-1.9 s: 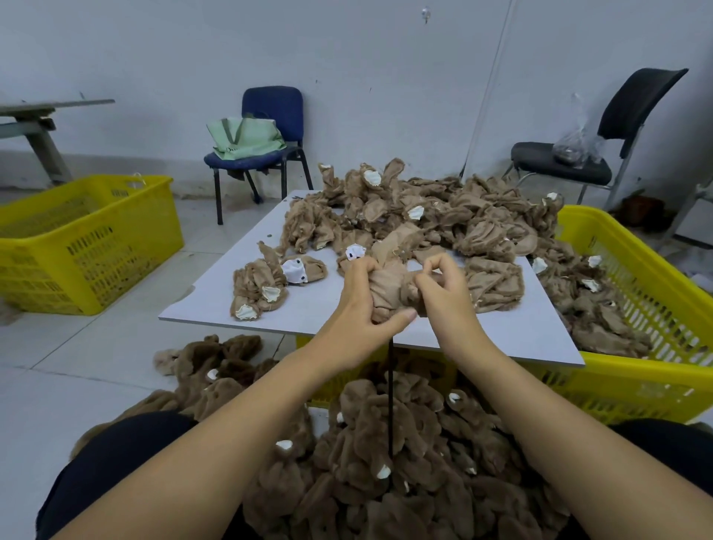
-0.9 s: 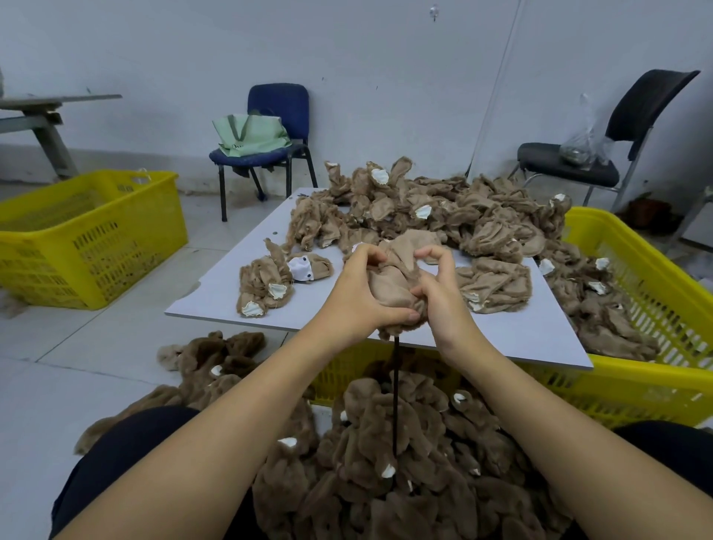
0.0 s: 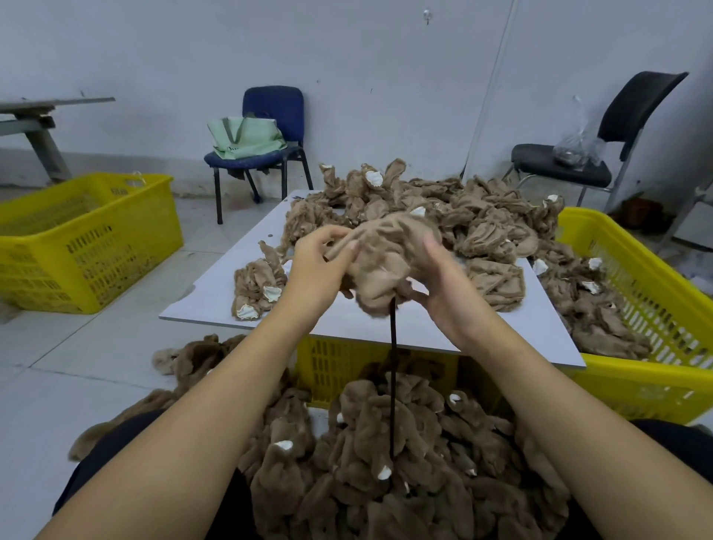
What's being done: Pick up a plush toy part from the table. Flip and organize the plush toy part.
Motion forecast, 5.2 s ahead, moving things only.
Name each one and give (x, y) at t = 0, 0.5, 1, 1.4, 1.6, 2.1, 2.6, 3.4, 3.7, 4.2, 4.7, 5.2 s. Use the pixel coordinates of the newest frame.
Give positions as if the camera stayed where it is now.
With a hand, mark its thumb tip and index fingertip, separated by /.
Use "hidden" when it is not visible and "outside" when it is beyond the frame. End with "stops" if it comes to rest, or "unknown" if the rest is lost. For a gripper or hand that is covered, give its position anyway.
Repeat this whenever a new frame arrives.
brown plush toy skin: (384, 261) (392, 258) (391, 274) (395, 263) (398, 264) (390, 260) (391, 241) (397, 240) (397, 242) (401, 248) (396, 246) (399, 252)
left hand: (355, 241)/(360, 238) (396, 242)/(387, 246) (356, 257)/(374, 247) (367, 268)/(384, 222) (372, 276)/(391, 257) (376, 274)/(376, 257) (386, 249)/(360, 249) (407, 293)/(397, 272) (320, 229)/(333, 219) (388, 270)/(392, 245) (397, 243)/(376, 261) (412, 273)/(396, 249)
right hand: (415, 237)/(397, 238) (392, 256)/(406, 263) (387, 256)/(386, 268) (422, 266)/(408, 257) (424, 262)/(414, 240) (391, 242)/(393, 272) (390, 278)/(401, 268) (375, 272)/(374, 266) (374, 286)/(383, 297) (367, 292)/(371, 255) (363, 301)/(367, 263) (385, 318)/(366, 285)

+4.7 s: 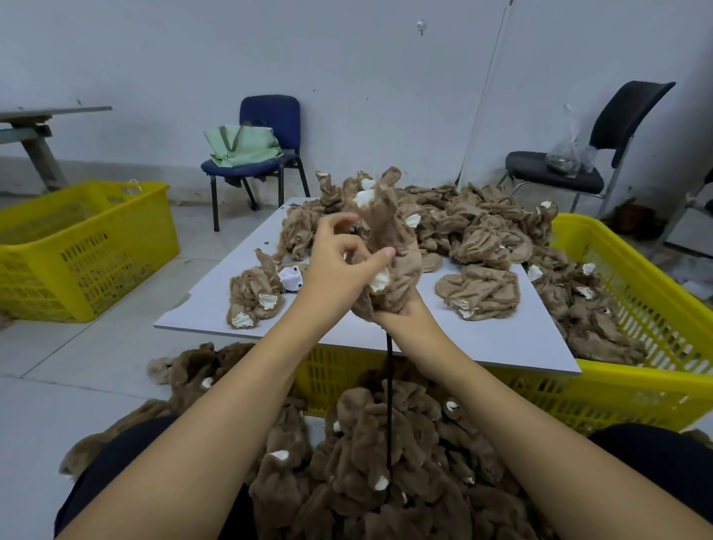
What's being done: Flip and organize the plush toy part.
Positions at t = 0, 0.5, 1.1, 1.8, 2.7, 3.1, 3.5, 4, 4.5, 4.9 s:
brown plush toy skin: (390, 254) (393, 259) (384, 278) (382, 287) (383, 301) (378, 301) (380, 299) (376, 304) (385, 301) (392, 304)
left hand: (391, 250)/(370, 269) (407, 280)/(390, 257) (397, 300)/(377, 272) (401, 315)/(378, 297) (382, 293)/(386, 280) (388, 294)/(377, 275) (384, 293)/(382, 268) (378, 308)/(382, 282) (390, 300)/(379, 285) (389, 300)/(398, 284)
right hand: (358, 309)/(361, 270) (379, 326)/(361, 293) (404, 259)/(388, 270) (382, 282)/(395, 273) (376, 302)/(387, 281) (382, 285)/(383, 274) (380, 281)/(382, 274) (382, 311)/(376, 279) (400, 284)/(388, 284) (399, 273)/(371, 286)

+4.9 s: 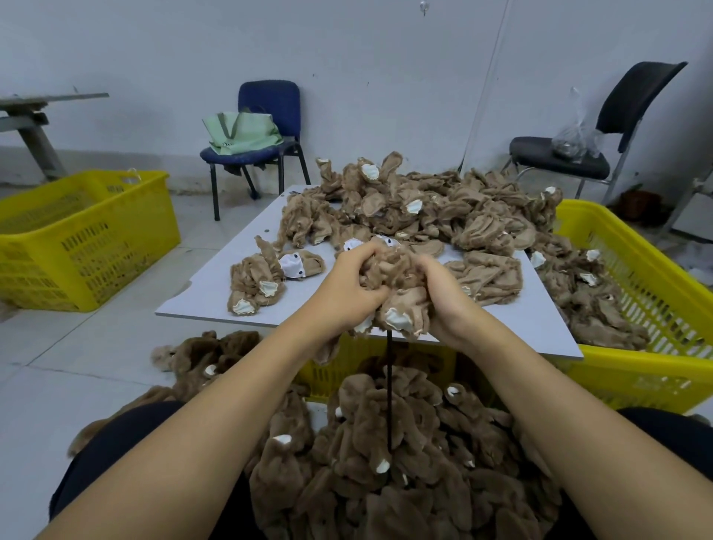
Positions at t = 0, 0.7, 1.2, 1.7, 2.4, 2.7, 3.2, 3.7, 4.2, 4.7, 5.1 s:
brown plush toy skin: (393, 289) (391, 307) (392, 314) (388, 296) (389, 250) (373, 230) (386, 224) (393, 228) (388, 228) (381, 225) (386, 233)
left hand: (390, 285)/(399, 269) (395, 279)/(393, 274) (384, 293)/(384, 276) (392, 286)/(379, 245) (358, 218)/(363, 211) (345, 221)/(339, 199) (379, 237)/(370, 232) (388, 231)/(377, 233) (383, 239)/(382, 250) (381, 236)/(381, 239) (387, 257)/(382, 250)
right hand: (400, 257)/(372, 271) (389, 282)/(389, 270) (392, 297)/(390, 277) (396, 287)/(398, 249) (422, 240)/(436, 250) (391, 233)/(393, 228) (409, 239)/(418, 216) (398, 234)/(397, 251) (404, 227)/(420, 230) (393, 249)/(384, 242) (399, 272)/(379, 255)

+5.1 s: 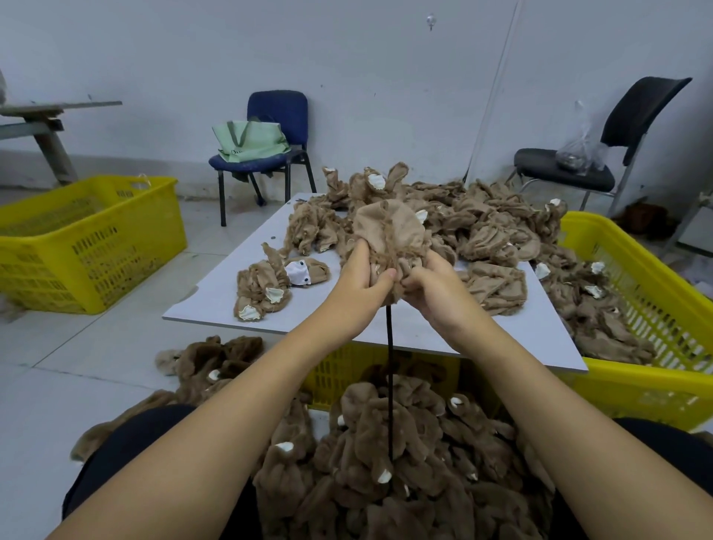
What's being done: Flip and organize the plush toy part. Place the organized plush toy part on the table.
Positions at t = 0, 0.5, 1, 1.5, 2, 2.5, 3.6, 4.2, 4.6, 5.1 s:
brown plush toy skin: (392, 243) (395, 254) (389, 253) (374, 264) (390, 283) (395, 284) (390, 294) (382, 297) (393, 300) (390, 314)
left hand: (393, 266)/(388, 259) (396, 298)/(398, 286) (390, 271)/(398, 280) (395, 294)/(408, 290) (371, 294)/(353, 310) (400, 278)/(399, 275) (396, 292)/(392, 297) (389, 296)/(389, 304) unknown
right hand: (404, 282)/(385, 265) (378, 278)/(386, 260) (387, 295)/(393, 285) (359, 279)/(380, 247) (376, 287)/(393, 283) (381, 284)/(403, 276) (383, 312)/(390, 289) (374, 338)/(384, 275) (357, 283)/(372, 274) (361, 310)/(367, 307)

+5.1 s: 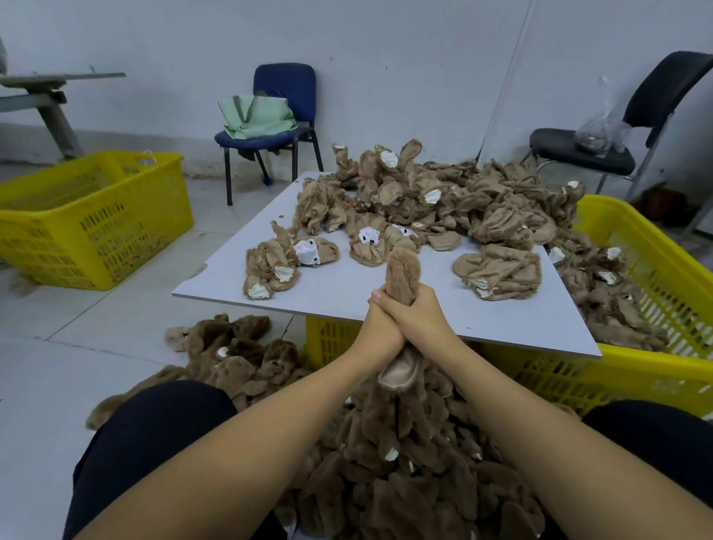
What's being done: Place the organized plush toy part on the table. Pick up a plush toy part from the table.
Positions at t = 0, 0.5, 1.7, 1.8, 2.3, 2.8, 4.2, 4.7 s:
brown plush toy skin: (402, 295) (403, 289) (411, 244) (411, 249) (403, 237) (406, 232) (403, 225) (391, 249)
right hand: (373, 289)/(379, 287) (376, 310)/(383, 299) (416, 225)/(432, 238) (417, 219)/(424, 235) (415, 230)/(410, 238) (400, 223)/(428, 240) (405, 224)/(424, 229) (392, 249)/(404, 252)

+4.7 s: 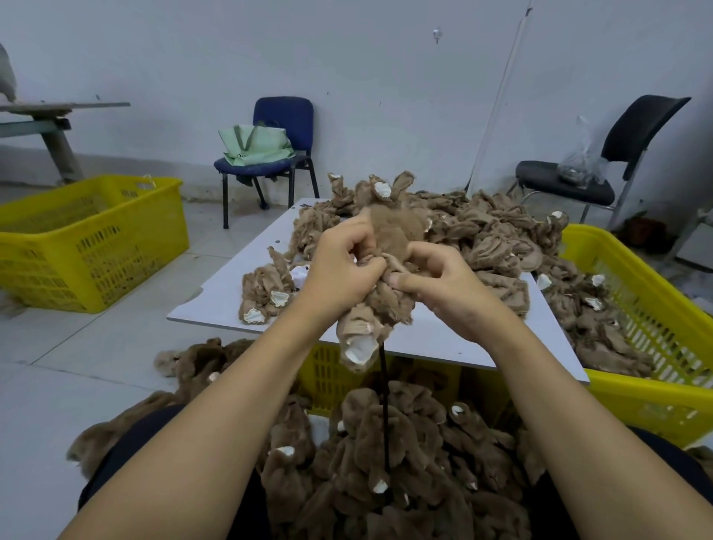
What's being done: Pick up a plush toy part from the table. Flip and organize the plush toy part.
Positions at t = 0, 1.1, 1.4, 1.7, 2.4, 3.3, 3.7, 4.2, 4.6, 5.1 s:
brown plush toy skin: (384, 278) (386, 272) (400, 267) (415, 263) (399, 250) (418, 251) (397, 251) (395, 255) (393, 247) (409, 250)
left hand: (371, 264)/(362, 264) (376, 281)/(372, 265) (378, 264)/(370, 266) (396, 263)/(403, 265) (386, 256)/(376, 260) (415, 272)/(396, 283) (371, 258)/(364, 264) (370, 252)/(361, 267) (377, 251)/(375, 259) (402, 262)/(399, 279)
right hand: (386, 279)/(397, 281) (388, 279)/(390, 275) (395, 291)/(407, 281) (414, 272)/(420, 270) (403, 272)/(406, 262) (417, 264)/(438, 272) (399, 278)/(407, 281) (392, 287)/(396, 270) (391, 267)/(399, 265) (433, 265)/(438, 260)

